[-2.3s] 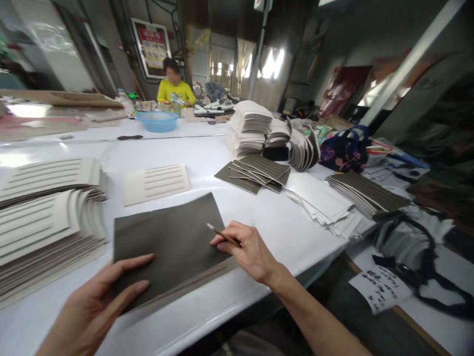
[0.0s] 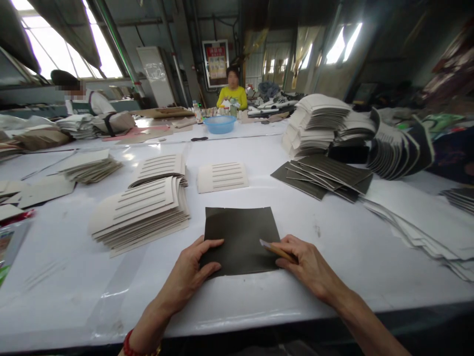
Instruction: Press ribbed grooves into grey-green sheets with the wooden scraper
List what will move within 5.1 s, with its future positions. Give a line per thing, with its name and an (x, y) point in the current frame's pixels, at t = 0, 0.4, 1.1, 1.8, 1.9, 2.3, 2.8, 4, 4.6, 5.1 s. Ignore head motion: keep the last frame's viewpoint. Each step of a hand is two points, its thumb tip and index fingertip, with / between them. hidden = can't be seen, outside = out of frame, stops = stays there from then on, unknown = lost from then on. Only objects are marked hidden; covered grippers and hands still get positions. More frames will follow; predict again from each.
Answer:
wooden scraper with grey tip: (278, 251) (279, 252) (278, 252) (310, 258) (308, 285) (281, 299) (275, 294) (276, 287) (275, 298) (277, 303)
left hand: (219, 260)/(225, 242) (217, 260)/(226, 243) (217, 257)/(224, 242) (262, 287)/(276, 264) (259, 286)/(275, 265) (261, 240)/(271, 232) (276, 213)/(272, 215) (260, 213)/(261, 212) (266, 213)/(270, 215) (254, 289)/(259, 265)
right hand: (279, 260)/(266, 254) (279, 261)/(264, 251) (279, 261)/(266, 253) (309, 260)/(289, 245) (321, 285)/(290, 257) (295, 282)/(279, 266) (286, 279)/(275, 260) (290, 273)/(276, 259) (295, 287)/(270, 261) (301, 290)/(266, 266)

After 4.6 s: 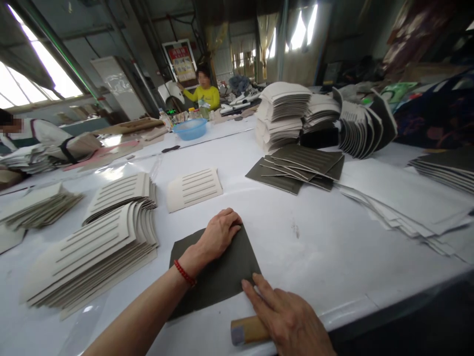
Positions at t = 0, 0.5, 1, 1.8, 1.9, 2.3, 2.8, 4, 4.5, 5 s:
grey-green sheet: (213, 267) (210, 265) (199, 271) (202, 276) (203, 275) (204, 275) (203, 272) (218, 265) (207, 270) (206, 268)
wooden scraper with grey tip: (253, 329) (257, 333) (232, 291) (178, 235) (178, 234) (178, 233) (178, 234) (252, 242) (262, 278) (250, 337)
left hand: (239, 224)/(244, 225) (227, 325)/(232, 293) outside/(194, 313) (198, 319)/(195, 310) (201, 317)/(196, 310) (207, 309)/(200, 308) (204, 314)/(199, 309) (202, 271)/(188, 244) (182, 290)/(188, 268) (200, 331)/(211, 308)
right hand: (275, 309)/(246, 283) (282, 310)/(242, 289) (226, 274)/(216, 284) (181, 246)/(179, 244) (180, 247)/(179, 243) (182, 246)/(184, 242) (176, 243)/(182, 244) (255, 237)/(237, 225) (259, 263)/(236, 249) (240, 317)/(223, 299)

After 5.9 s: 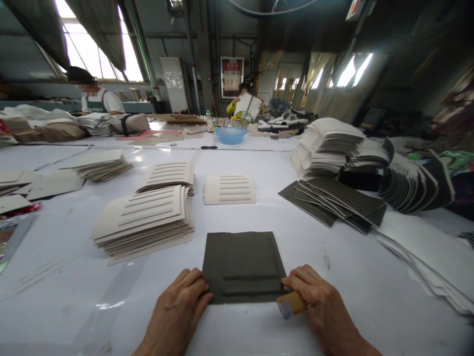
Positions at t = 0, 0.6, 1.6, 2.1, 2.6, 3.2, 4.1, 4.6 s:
wooden scraper with grey tip: (295, 303) (291, 283) (255, 257) (257, 243) (264, 243) (273, 242) (303, 312) (273, 236)
left hand: (214, 288)/(218, 294) (216, 273)/(220, 275) (241, 250)/(244, 255) (235, 243)/(239, 245) (221, 243)/(223, 233) (243, 261)/(247, 241) (253, 270)/(255, 244) (253, 272)/(257, 246)
right hand: (289, 285)/(278, 287) (285, 267)/(275, 270) (256, 244)/(250, 252) (260, 236)/(252, 240) unknown

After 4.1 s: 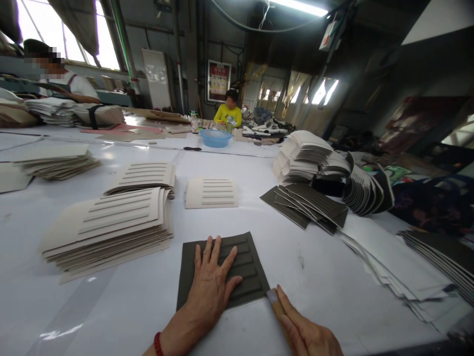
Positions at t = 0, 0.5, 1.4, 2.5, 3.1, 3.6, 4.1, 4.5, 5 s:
grey-green sheet: (221, 271) (222, 271) (224, 275) (225, 279) (227, 282) (228, 272) (230, 271) (228, 269) (226, 259)
wooden scraper with grey tip: (280, 312) (254, 240) (262, 266) (261, 286) (260, 258) (260, 262) (249, 214) (262, 251) (276, 274)
left hand: (234, 275)/(237, 248) (234, 277)/(239, 251) (224, 286)/(245, 280) (217, 297)/(243, 288) (230, 301)/(240, 311) (236, 303)/(237, 306) (236, 301)/(239, 299) (234, 295)/(241, 295) (243, 273)/(245, 251)
right hand: (285, 315)/(273, 289) (251, 243)/(252, 236) (272, 273)/(259, 252) (274, 299)/(255, 267) (262, 261)/(252, 247) (262, 264)/(248, 251) (247, 217)/(241, 208) (266, 253)/(256, 239) (280, 277)/(268, 258)

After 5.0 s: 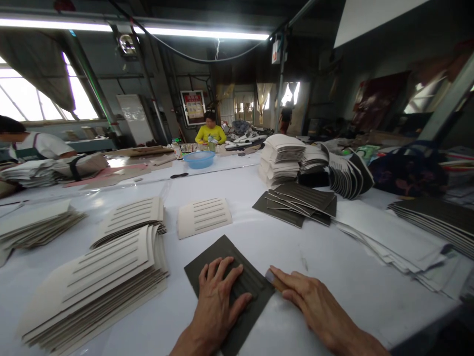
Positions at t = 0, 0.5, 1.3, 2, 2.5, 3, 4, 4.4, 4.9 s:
wooden scraper with grey tip: (279, 285) (279, 299) outside (252, 271) (269, 283) (268, 309) (285, 306) (260, 290) (249, 276)
left hand: (248, 294)/(244, 269) (244, 290)/(242, 266) (241, 290)/(243, 271) (242, 296)/(242, 275) (244, 301)/(234, 272) (240, 299)/(231, 265) (237, 307)/(228, 273) (237, 311)/(224, 271) (237, 313)/(217, 260)
right hand: (283, 288)/(268, 270) (287, 306)/(267, 281) (269, 353)/(248, 313) (256, 273)/(244, 258) (281, 289)/(260, 268) (278, 317)/(258, 290) (305, 319)/(276, 292) (276, 295)/(252, 280) (258, 297)/(246, 276)

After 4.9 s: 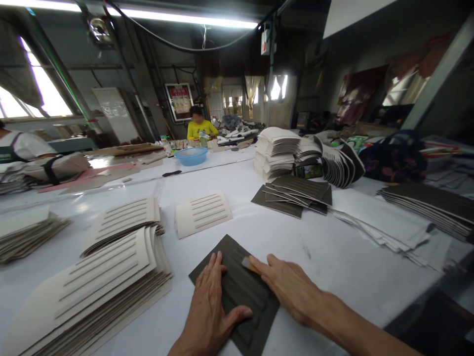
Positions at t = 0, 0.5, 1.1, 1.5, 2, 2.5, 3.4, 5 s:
wooden scraper with grey tip: (256, 270) (276, 312) (265, 277) (274, 296) (236, 262) (246, 274) (267, 299) (267, 301)
left hand: (246, 306)/(223, 257) (246, 314)/(228, 267) (237, 315)/(216, 259) (238, 316)/(214, 257) (235, 311)/(210, 257) (233, 315)/(213, 252) (222, 299)/(212, 251) (225, 305)/(210, 251)
right hand: (267, 289)/(253, 269) (289, 325)/(262, 295) (269, 286)/(259, 274) (289, 303)/(261, 287) (240, 271)/(232, 259) unknown

